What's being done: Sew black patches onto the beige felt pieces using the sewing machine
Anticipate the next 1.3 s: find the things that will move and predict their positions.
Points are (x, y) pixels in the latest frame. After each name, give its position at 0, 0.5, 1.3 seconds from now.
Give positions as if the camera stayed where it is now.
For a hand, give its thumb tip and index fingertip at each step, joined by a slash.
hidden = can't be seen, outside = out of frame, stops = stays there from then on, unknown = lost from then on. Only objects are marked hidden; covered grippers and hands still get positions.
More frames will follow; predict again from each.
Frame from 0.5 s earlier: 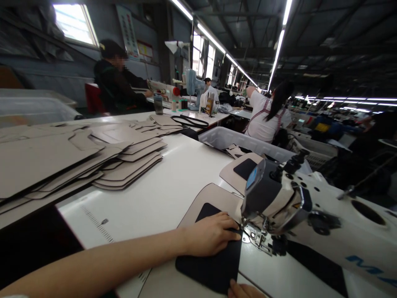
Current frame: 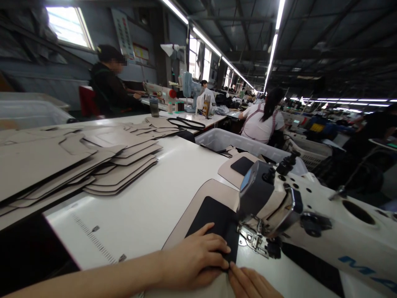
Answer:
beige felt piece: (198, 236) (205, 229) (212, 218)
black patch: (214, 230) (217, 214) (220, 202)
left hand: (220, 276)/(233, 273) (226, 250)/(233, 250) (232, 262)/(244, 250)

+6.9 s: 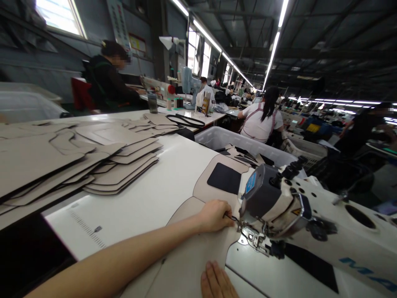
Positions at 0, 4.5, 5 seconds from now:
beige felt piece: (186, 255) (199, 241) (198, 247)
left hand: (234, 226)/(230, 221) (234, 251)/(241, 247) (217, 285)/(234, 286)

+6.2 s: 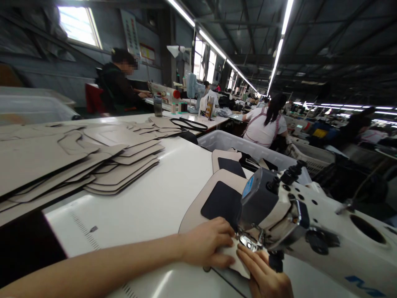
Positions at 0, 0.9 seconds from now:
beige felt piece: (212, 218) (226, 211)
black patch: (222, 204) (233, 195)
left hand: (234, 263)/(236, 250) (229, 234)/(238, 243)

